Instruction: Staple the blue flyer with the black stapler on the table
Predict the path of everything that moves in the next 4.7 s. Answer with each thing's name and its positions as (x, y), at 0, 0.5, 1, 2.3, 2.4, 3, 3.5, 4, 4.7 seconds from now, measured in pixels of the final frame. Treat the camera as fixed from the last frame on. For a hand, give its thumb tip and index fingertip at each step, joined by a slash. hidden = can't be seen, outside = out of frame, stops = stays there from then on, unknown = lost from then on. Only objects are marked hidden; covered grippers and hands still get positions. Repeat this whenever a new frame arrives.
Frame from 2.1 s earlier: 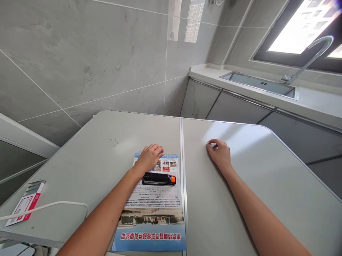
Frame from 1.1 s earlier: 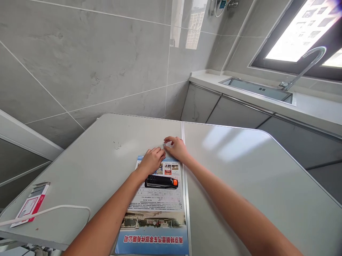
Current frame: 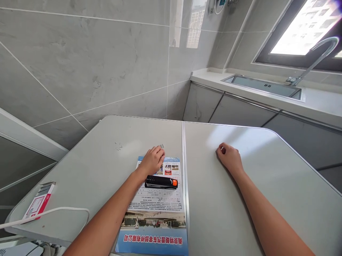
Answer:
blue flyer: (155, 204) (155, 204) (155, 204) (155, 204) (155, 204) (155, 204) (155, 204) (155, 204) (157, 194)
black stapler with orange button: (161, 183) (161, 183) (161, 183) (161, 183) (161, 183) (161, 183) (161, 183) (161, 183) (160, 175)
left hand: (164, 155)/(165, 157) (165, 155)/(165, 158) (166, 156)/(166, 159) (166, 155)/(163, 160) (166, 155)/(163, 161) (164, 155)/(162, 159) (164, 155)/(163, 158) (166, 154)/(165, 158) (161, 151)/(158, 155)
right hand: (219, 150)/(219, 151) (219, 150)/(219, 151) (218, 149)/(218, 150) (218, 149)/(219, 151) (218, 149)/(219, 151) (202, 156)/(201, 160) (179, 177)/(182, 185) (181, 177)/(183, 184) (185, 186)/(183, 183)

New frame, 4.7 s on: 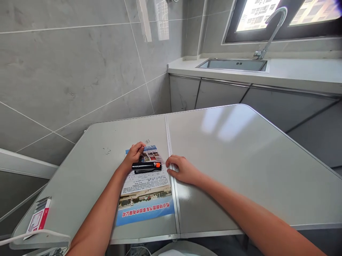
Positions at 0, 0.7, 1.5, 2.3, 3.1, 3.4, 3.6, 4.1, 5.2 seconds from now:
blue flyer: (145, 183) (143, 182) (142, 181) (146, 185) (152, 185) (153, 185) (153, 186) (157, 188) (166, 186)
black stapler with orange button: (147, 167) (145, 165) (145, 165) (150, 168) (155, 169) (156, 170) (155, 170) (158, 171) (166, 168)
left hand: (145, 146)/(144, 151) (143, 145)/(143, 150) (143, 145)/(143, 149) (149, 146)/(148, 151) (154, 152)/(157, 146) (156, 153)/(160, 149) (157, 153)/(160, 153) (157, 157)/(162, 157) (155, 155)/(158, 154)
right hand: (170, 171)/(168, 169) (168, 202)/(164, 192) (164, 198)/(160, 190) (167, 203)/(169, 196) (182, 204)/(181, 203) (181, 199)/(175, 198) (183, 199)/(178, 199) (185, 194)/(191, 193) (179, 162)/(169, 163)

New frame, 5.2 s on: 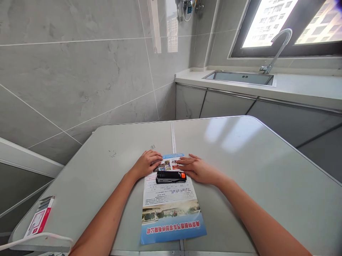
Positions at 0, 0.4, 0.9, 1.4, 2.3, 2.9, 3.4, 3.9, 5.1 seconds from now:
blue flyer: (170, 195) (171, 192) (178, 188) stops
black stapler with orange button: (171, 176) (174, 176) (180, 171) (181, 171) (180, 171) (178, 167) stops
left hand: (160, 161)/(163, 161) (152, 153)/(155, 150) (151, 153)/(155, 150) (147, 150)/(149, 149) (155, 156)/(160, 156) (164, 169)/(169, 166) (166, 173)/(168, 168) stops
right hand: (185, 171)/(174, 171) (188, 171)/(177, 169) (194, 165)/(183, 165) (194, 165)/(184, 165) (181, 176)/(176, 168) (177, 173)/(176, 166) (194, 157)/(195, 168) (193, 159)/(197, 170) (190, 158)/(199, 167)

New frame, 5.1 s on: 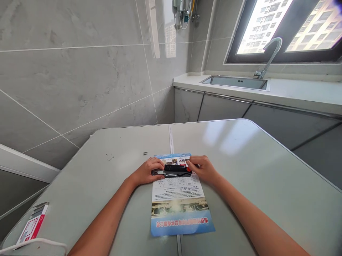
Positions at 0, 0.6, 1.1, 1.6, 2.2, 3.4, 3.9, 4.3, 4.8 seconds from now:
black stapler with orange button: (177, 171) (180, 169) (179, 166) (178, 167) (181, 167) (179, 178) (178, 178) (180, 176) (180, 176)
small silver staple strips: (145, 153) (145, 153) (145, 153) (145, 153) (145, 153) (145, 153) (145, 153) (171, 152) (197, 150)
left hand: (165, 177)/(164, 173) (161, 171)/(162, 157) (161, 173)/(167, 164) (160, 172)/(167, 163) (153, 156)/(157, 151) (165, 168)/(164, 156) (167, 172)/(166, 158) (148, 155)/(152, 152) (147, 156)/(150, 156)
right hand: (188, 161)/(197, 170) (181, 172)/(175, 165) (179, 175)/(170, 177) (179, 175)/(169, 177) (182, 170)/(179, 164) (173, 184)/(166, 167) (171, 187)/(164, 169) (200, 149)/(197, 147) (200, 148)/(199, 149)

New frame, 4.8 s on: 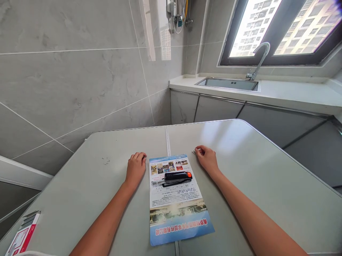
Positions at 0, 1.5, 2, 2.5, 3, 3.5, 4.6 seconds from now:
black stapler with orange button: (177, 178) (177, 170) (178, 171) (178, 171) (181, 170) (180, 176) (203, 153)
small silver staple strips: (193, 151) (189, 146) stops
left hand: (144, 158)/(147, 158) (160, 168)/(160, 165) (164, 173)/(165, 170) (165, 176)/(166, 174) (160, 174)/(163, 173) (165, 180)/(165, 171) (162, 168)/(163, 163)
right hand: (196, 150)/(195, 151) (178, 175)/(174, 165) (177, 175)/(173, 165) (177, 176)/(173, 167) (180, 174)/(177, 165) (179, 181)/(173, 172) (199, 155)/(199, 149)

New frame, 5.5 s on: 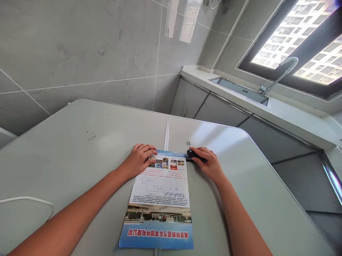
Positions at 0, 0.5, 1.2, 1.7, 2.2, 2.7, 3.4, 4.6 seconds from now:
blue flyer: (160, 193) (160, 193) (160, 193) (160, 193) (160, 193) (160, 193) (173, 191) (190, 193)
black stapler with orange button: (197, 156) (196, 158) (195, 159) (193, 159) (197, 157) (187, 158) (167, 193) (188, 189)
left hand: (155, 159)/(158, 156) (155, 159)/(157, 157) (154, 160)/(156, 158) (154, 159)/(156, 157) (153, 159)/(155, 157) (153, 156)/(156, 152) (150, 151)/(152, 150) (126, 139)/(122, 136)
right hand: (193, 157)/(189, 149) (192, 157)/(187, 149) (192, 156)/(186, 150) (193, 157)/(184, 153) (198, 156)/(194, 147) (195, 157)/(190, 152) (181, 192)/(176, 187) (213, 154)/(218, 161)

